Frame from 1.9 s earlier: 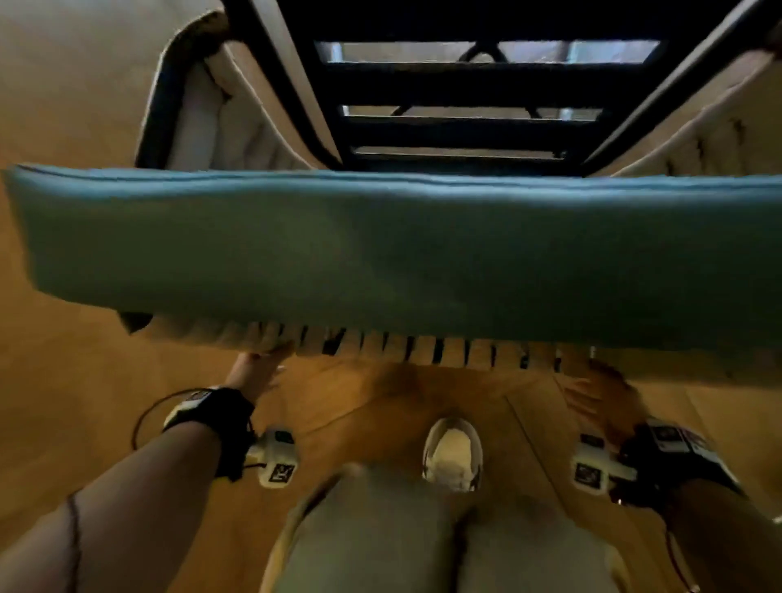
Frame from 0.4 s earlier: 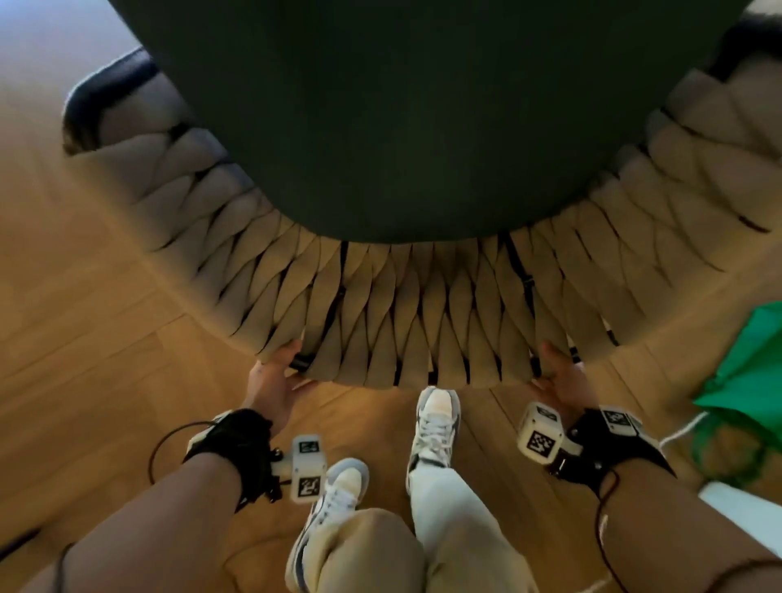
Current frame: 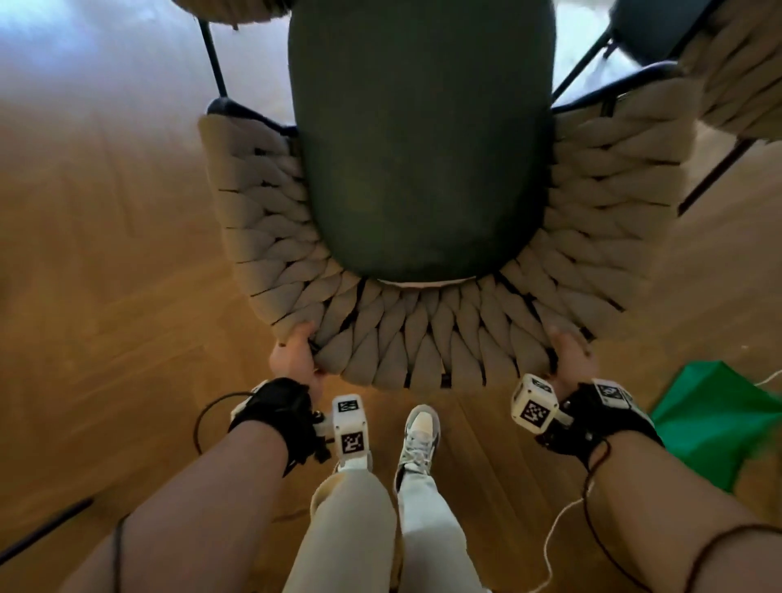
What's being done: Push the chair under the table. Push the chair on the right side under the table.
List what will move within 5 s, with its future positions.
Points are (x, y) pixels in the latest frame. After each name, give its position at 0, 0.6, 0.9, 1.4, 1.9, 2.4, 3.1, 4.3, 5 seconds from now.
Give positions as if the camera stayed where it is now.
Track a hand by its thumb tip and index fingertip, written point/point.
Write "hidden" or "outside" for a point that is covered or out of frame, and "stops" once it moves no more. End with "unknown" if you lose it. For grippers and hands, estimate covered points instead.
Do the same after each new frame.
woven chair with teal seat: (425, 208) (419, 138) (416, 124) (428, 162) (431, 172) (439, 151) (453, 131) (458, 125) (458, 125)
left hand: (317, 323)/(307, 324) (295, 149)/(290, 173) (292, 140)/(267, 165) (292, 172)/(272, 169) (284, 159)/(264, 160) (295, 115)/(272, 120) (316, 82)/(292, 88) (480, 120)/(486, 129) outside
right hand: (551, 330)/(559, 341) (545, 194)/(565, 217) (566, 125)/(606, 157) (579, 186)/(612, 212) (589, 193)/(635, 209) (597, 168)/(636, 186) (615, 131)/(643, 149) (662, 219)/(642, 230) outside

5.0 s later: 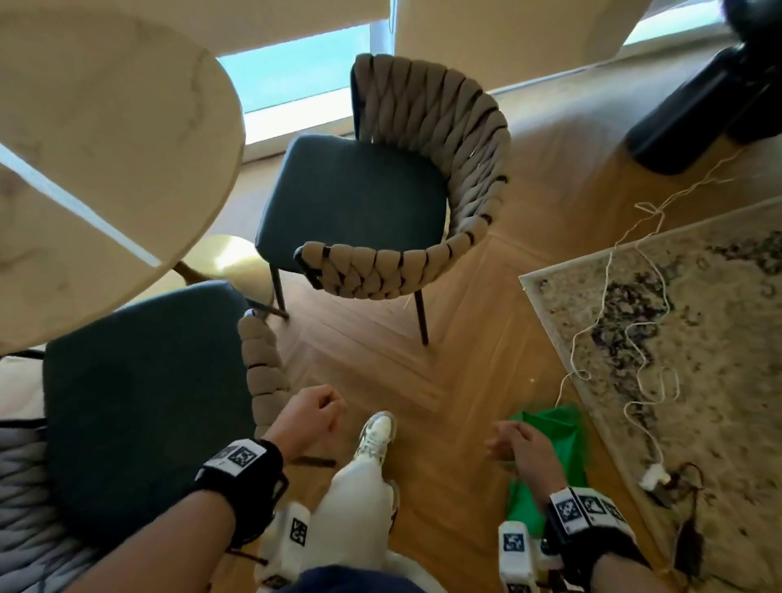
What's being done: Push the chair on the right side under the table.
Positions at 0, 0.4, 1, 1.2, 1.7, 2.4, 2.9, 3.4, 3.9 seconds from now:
woven chair with teal seat: (385, 196) (385, 196) (385, 196) (385, 196) (385, 198) (377, 179) (355, 172) (340, 163) (327, 162)
left hand: (344, 402)/(345, 415) (399, 275)/(404, 283) (404, 206)/(414, 206) (388, 222)/(400, 220) (375, 251)/(365, 276) (385, 218)/(371, 247) (380, 208)/(357, 229) (378, 185)/(358, 209) (361, 186)/(344, 216)
right hand: (502, 427)/(490, 431) (513, 276)/(507, 285) (517, 156)/(515, 163) (503, 140)/(503, 143) (492, 127)/(503, 141) (469, 109)/(471, 108) (439, 94)/(440, 86) (413, 71)/(413, 66) (395, 69)/(394, 60)

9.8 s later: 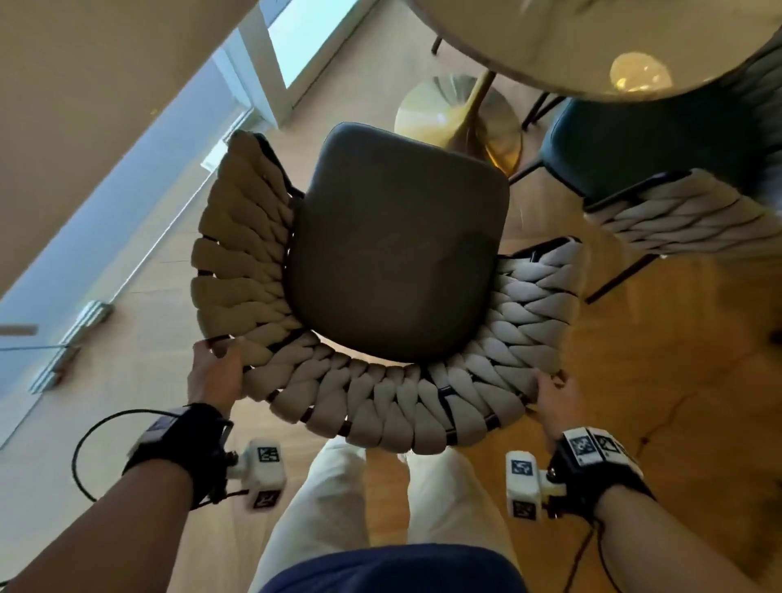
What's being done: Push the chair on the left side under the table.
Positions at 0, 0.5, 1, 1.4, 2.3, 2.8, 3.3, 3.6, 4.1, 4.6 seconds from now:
woven chair with gray seat: (385, 275) (385, 273) (380, 253) (381, 234) (386, 217) (390, 219) (388, 219) (387, 220) (392, 220) (396, 227)
left hand: (243, 334)/(228, 343) (244, 318)/(227, 329) (230, 274)/(211, 282) (227, 238)/(209, 244) (240, 204)/(221, 214) (242, 206)/(225, 214) (244, 204)/(224, 213) (246, 207)/(227, 215) (251, 202)/(227, 195) (532, 289)/(535, 299)
right hand: (529, 367)/(534, 372) (522, 368)/(541, 376) (500, 344)/(517, 357) (494, 335)/(512, 342) (498, 313)/(524, 323) (500, 315)/(529, 326) (499, 316)/(526, 325) (499, 319)/(525, 326) (511, 326)/(520, 324) (644, 357)/(638, 363)

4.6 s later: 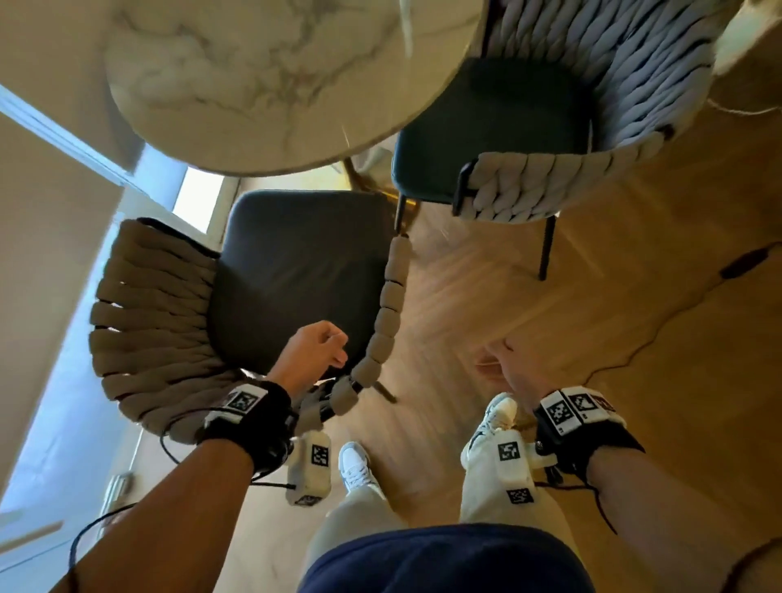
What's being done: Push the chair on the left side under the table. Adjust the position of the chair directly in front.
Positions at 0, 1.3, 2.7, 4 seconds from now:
woven chair with teal seat: (544, 128) (544, 128) (531, 121) (527, 123)
left hand: (340, 335)/(347, 342) (581, 115)/(600, 107) (638, 149)/(624, 176) (629, 147)/(615, 169)
right hand: (484, 343)/(479, 351) outside outside outside

